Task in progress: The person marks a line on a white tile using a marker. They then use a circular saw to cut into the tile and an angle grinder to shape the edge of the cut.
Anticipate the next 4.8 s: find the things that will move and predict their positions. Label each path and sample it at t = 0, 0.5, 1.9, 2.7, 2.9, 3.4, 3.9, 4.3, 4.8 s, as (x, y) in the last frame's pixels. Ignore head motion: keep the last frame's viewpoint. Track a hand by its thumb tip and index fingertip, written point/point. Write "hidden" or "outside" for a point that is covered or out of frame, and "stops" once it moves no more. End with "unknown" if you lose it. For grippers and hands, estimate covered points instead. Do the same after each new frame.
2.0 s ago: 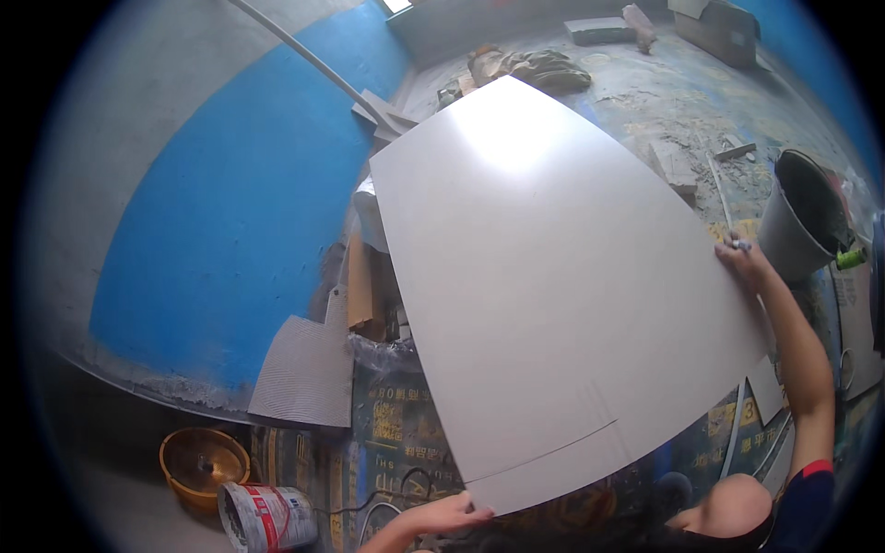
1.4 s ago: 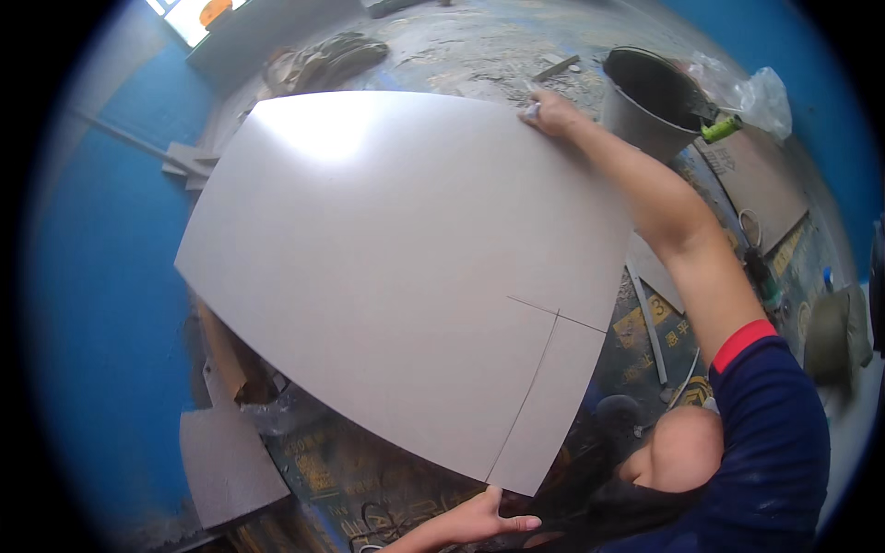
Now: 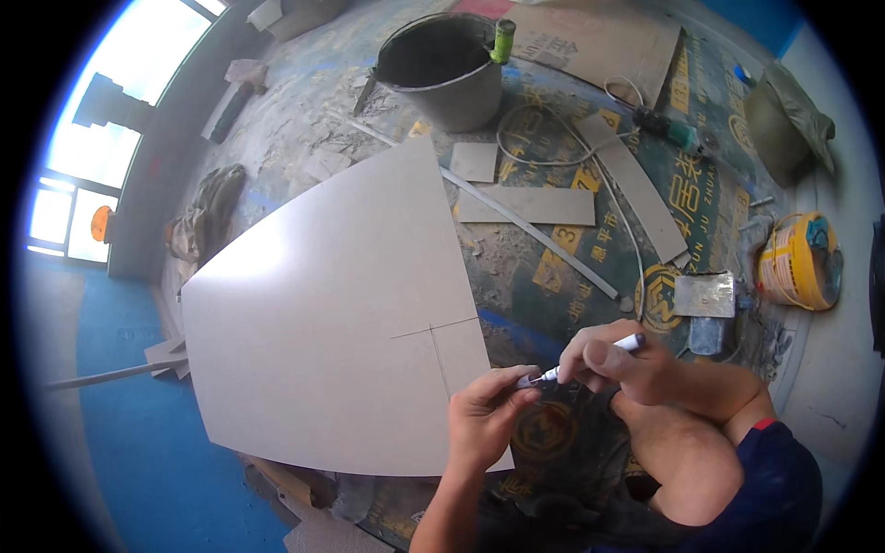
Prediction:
white marker pen: (588, 359) (597, 318) (577, 252) (577, 252) (577, 252) hidden hidden hidden hidden
small marker cap: (526, 380) (558, 332) hidden hidden hidden hidden hidden hidden hidden
circular saw with blue handle: (707, 310) (707, 310) (703, 322) (571, 472) (513, 495) (439, 412) (440, 383) stops
left hand: (536, 391)/(533, 372) (530, 368)/(519, 332) (310, 408)/(283, 387) (302, 383)/(284, 359) (301, 381)/(283, 359) (289, 377)/(269, 362) unknown
right hand: (589, 348)/(567, 384) (588, 310)/(577, 321) (744, 301)/(738, 304) (611, 533)/(617, 519) (562, 541)/(562, 531) (500, 434)/(497, 427) (493, 400)/(490, 396) stops

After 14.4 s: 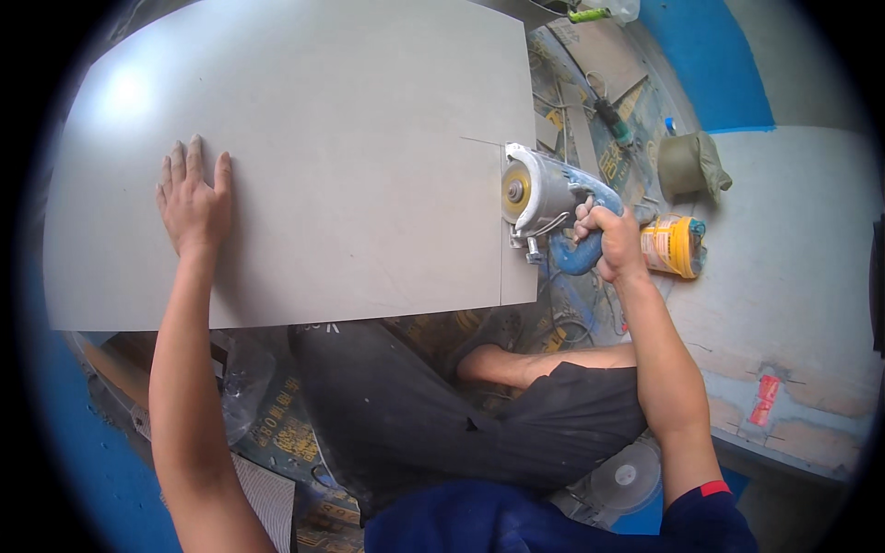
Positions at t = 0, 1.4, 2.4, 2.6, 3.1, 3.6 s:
left hand: (221, 158)/(190, 138) (225, 130)/(196, 109) unknown

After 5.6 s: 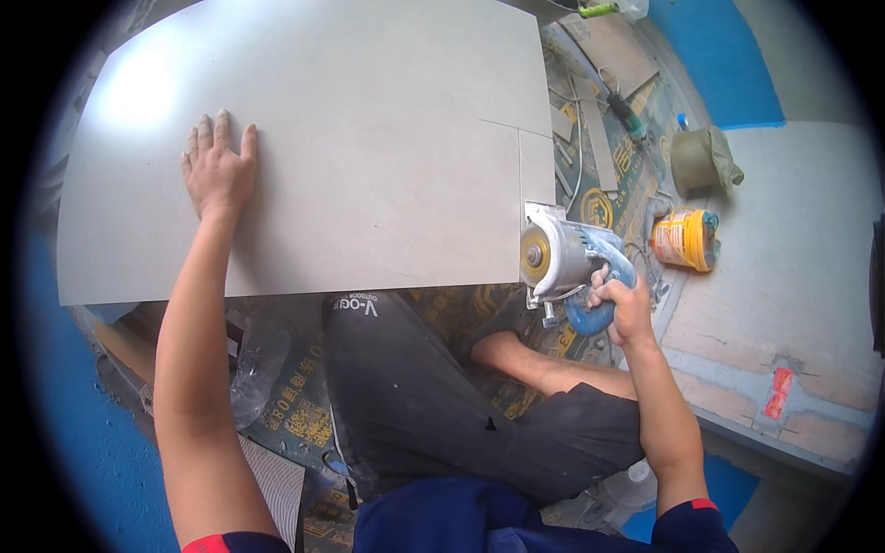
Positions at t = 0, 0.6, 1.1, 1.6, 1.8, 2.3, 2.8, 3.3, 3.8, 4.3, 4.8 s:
circular saw with blue handle: (570, 260) (571, 261) (570, 266) (606, 270) (621, 263) (617, 265) (601, 257) (570, 254) stops
right hand: (603, 290)/(604, 278) (602, 293)/(604, 281) (602, 299)/(603, 284) (647, 306)/(648, 287) (662, 293)/(660, 280) (626, 289)/(619, 276) (619, 295)/(618, 292) (594, 283)/(604, 279) (594, 276)/(602, 272) stops

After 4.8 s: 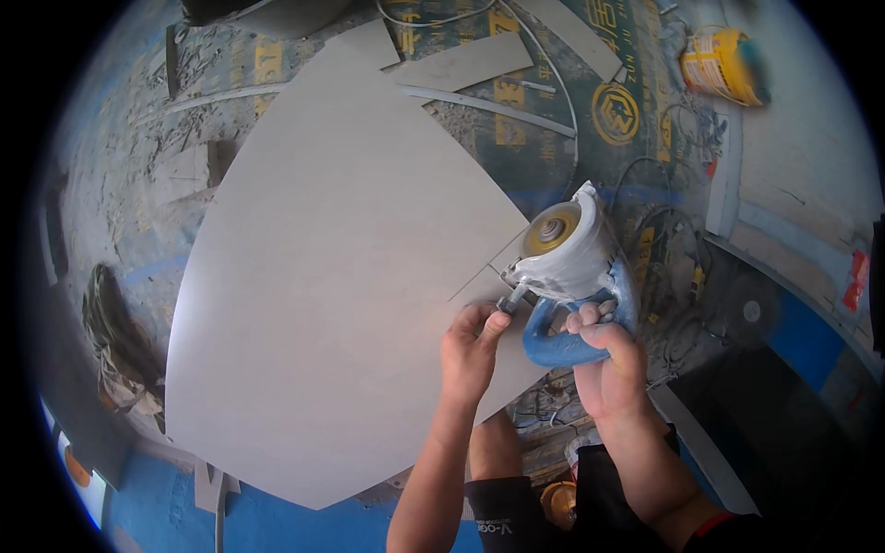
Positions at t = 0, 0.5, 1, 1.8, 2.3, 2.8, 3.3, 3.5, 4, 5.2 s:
circular saw with blue handle: (571, 261) (570, 260) (568, 261) (572, 259) (570, 258) (566, 261) (563, 262) (563, 264) (560, 265) (555, 270)

